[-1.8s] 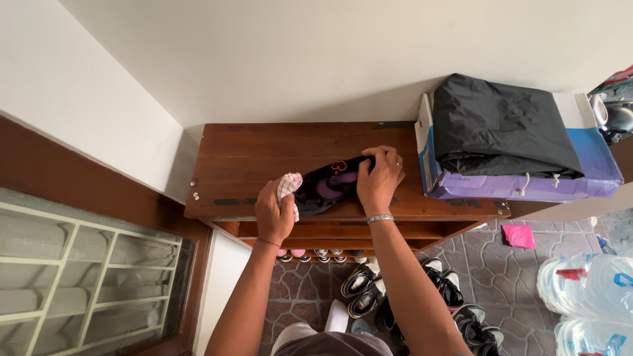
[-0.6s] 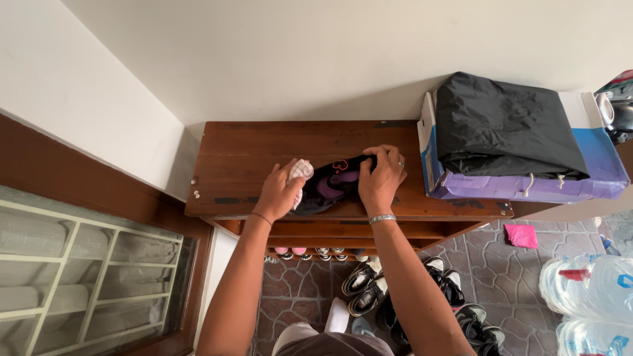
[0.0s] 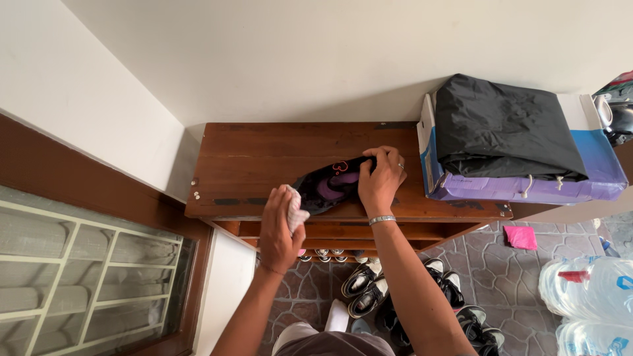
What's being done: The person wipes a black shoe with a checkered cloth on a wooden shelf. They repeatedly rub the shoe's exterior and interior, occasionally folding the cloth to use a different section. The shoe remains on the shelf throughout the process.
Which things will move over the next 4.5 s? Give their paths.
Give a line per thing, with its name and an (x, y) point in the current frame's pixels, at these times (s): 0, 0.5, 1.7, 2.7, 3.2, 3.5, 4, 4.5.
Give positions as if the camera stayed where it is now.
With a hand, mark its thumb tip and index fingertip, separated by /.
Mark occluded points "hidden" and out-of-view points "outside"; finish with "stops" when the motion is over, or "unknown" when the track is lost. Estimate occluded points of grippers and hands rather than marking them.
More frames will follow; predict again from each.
black shoe with purple lining: (332, 185) (334, 185) (337, 184) (323, 158) (334, 182) (332, 187) stops
red and white checkered cloth: (295, 210) (303, 186) (304, 189) (349, 182) (376, 185) (348, 194) (356, 187) (337, 198)
left hand: (299, 220)/(287, 192) (305, 188)/(300, 171) (303, 194)/(305, 169) (328, 182)/(354, 163) (346, 184)/(356, 171) (345, 181)/(349, 174) (347, 178)/(346, 177) (347, 177)/(343, 178)
right hand: (368, 162)/(366, 157) (369, 162)/(367, 156) (368, 164)/(366, 158) (325, 205)/(360, 196) (366, 193)/(387, 191) (334, 206)/(351, 199) (348, 193)/(369, 183) (326, 207)/(346, 195)

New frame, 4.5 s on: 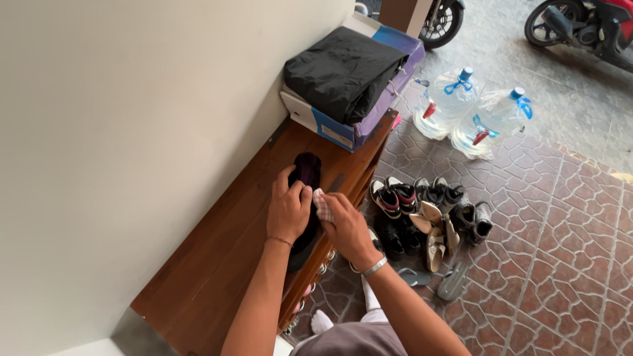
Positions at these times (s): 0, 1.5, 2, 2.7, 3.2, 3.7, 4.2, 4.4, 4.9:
red and white checkered cloth: (321, 205) (323, 191) (329, 184) (328, 212) (324, 212) (321, 180) (337, 222) (341, 220) (352, 234)
left hand: (308, 187)/(305, 193) (307, 187)/(305, 190) (306, 188)/(304, 189) (307, 188)/(303, 191) (306, 187)/(304, 192) (304, 185)/(303, 188) (299, 184)/(303, 187) (299, 191)/(302, 194) (339, 228)/(332, 219)
right hand: (324, 219)/(324, 196) (325, 205)/(325, 183) (331, 196)/(330, 171) (329, 218)/(325, 202) (324, 226)/(323, 203) (323, 196)/(318, 174) (339, 221)/(345, 195) (353, 206)/(347, 208) (350, 199)/(354, 193)

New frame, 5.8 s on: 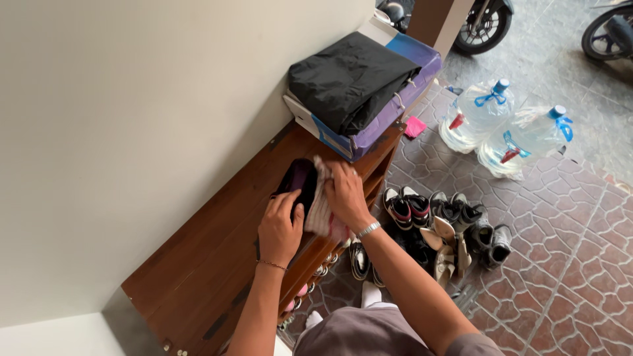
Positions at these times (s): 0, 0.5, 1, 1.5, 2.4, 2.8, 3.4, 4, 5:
black shoe with purple lining: (294, 193) (295, 191) (293, 197) (290, 203) (289, 207) (289, 206) (288, 210) (284, 226) (269, 217)
red and white checkered cloth: (322, 203) (313, 228) (319, 209) (329, 237) (321, 218) (319, 241) (318, 243) (331, 246) (316, 222)
left hand: (299, 203)/(298, 190) (299, 201)/(300, 190) (297, 201)/(299, 191) (297, 202)/(300, 191) (297, 202)/(299, 192) (297, 202)/(299, 192) (299, 205)/(302, 193) (290, 212)/(286, 206) (282, 208)/(264, 212)
right hand: (331, 183)/(328, 166) (316, 214)/(313, 196) (318, 183)/(318, 166) (324, 208)/(319, 200) (321, 191)/(319, 173) (317, 216)/(311, 200) (317, 218)/(313, 200) (328, 217)/(323, 201) (309, 202)/(302, 180)

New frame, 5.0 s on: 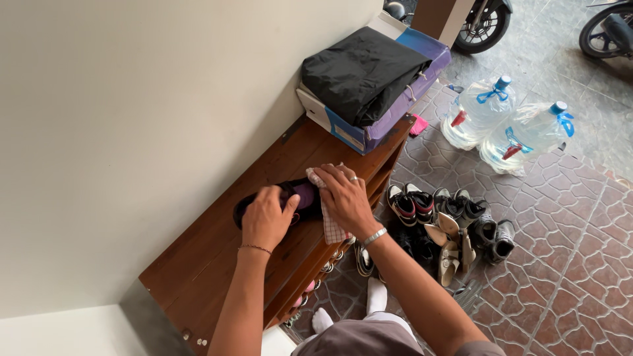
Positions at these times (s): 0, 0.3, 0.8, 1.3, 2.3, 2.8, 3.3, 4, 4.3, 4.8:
black shoe with purple lining: (290, 201) (288, 201) (286, 201) (286, 201) (287, 197) (285, 199) (291, 198) (289, 204) (289, 204) (284, 189)
red and white checkered cloth: (330, 210) (325, 197) (328, 197) (328, 196) (327, 201) (327, 190) (331, 216) (346, 229) (337, 190) (341, 173)
left hand: (297, 195)/(279, 200) (292, 190)/(284, 204) (290, 189)/(283, 205) (287, 186)/(282, 204) (289, 188)/(283, 204) (289, 190)/(284, 203) (284, 191)/(281, 193) (316, 227)/(312, 228) (311, 241)/(308, 244) (266, 202)/(248, 191)
right hand: (323, 190)/(317, 168) (311, 173)/(309, 163) (323, 189)/(320, 172) (325, 194)/(323, 176) (324, 210)/(322, 191) (319, 169)/(316, 158) (334, 221)/(328, 207) (374, 214)/(371, 205) (324, 194)/(329, 170) (339, 188)/(330, 169)

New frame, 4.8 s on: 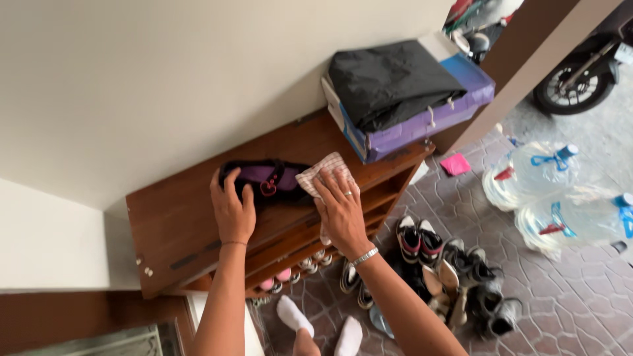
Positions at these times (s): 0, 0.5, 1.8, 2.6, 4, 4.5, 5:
red and white checkered cloth: (324, 184) (327, 193) (334, 189) (324, 197) (311, 182) (317, 179) (306, 191)
left hand: (248, 185)/(236, 169) (253, 194)/(242, 188) (257, 193)/(247, 187) (250, 206)/(228, 179) (252, 204)/(242, 196) stops
right hand: (317, 198)/(316, 177) (321, 190)/(318, 174) (317, 206)/(315, 181) (310, 215)/(314, 192) (306, 186)/(305, 159) (306, 184)/(314, 151) (289, 213)/(296, 173)

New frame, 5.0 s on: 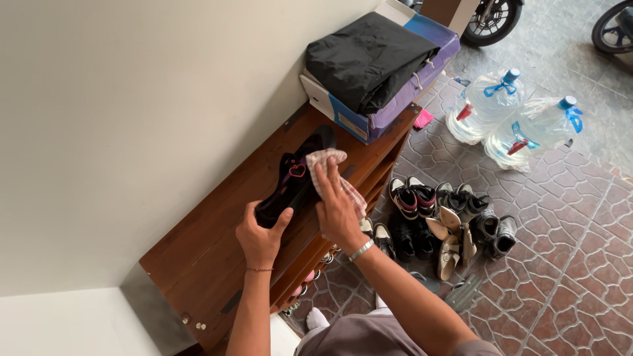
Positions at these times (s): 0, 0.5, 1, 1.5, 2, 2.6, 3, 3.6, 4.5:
black shoe with purple lining: (295, 177) (294, 181) (293, 178) (298, 179) (300, 176) (303, 178) (303, 183) (314, 181) (314, 181)
red and white checkered cloth: (333, 176) (338, 166) (330, 179) (341, 168) (317, 200) (321, 204) (345, 173) (344, 211) (309, 232)
left hand: (291, 209)/(269, 206) (291, 210)/(269, 206) (289, 210)/(269, 206) (296, 212)/(272, 207) (296, 212)/(270, 206) (301, 220)/(269, 208) (306, 224)/(273, 210) (295, 224)/(270, 197) (300, 201)/(279, 182)
right hand: (323, 204)/(320, 162) (325, 184)/(324, 137) (328, 205)/(320, 163) (338, 191)/(332, 150) (323, 227)/(306, 201) (329, 234)/(302, 207) (347, 198)/(337, 162) (350, 217)/(346, 197) (335, 195)/(335, 162)

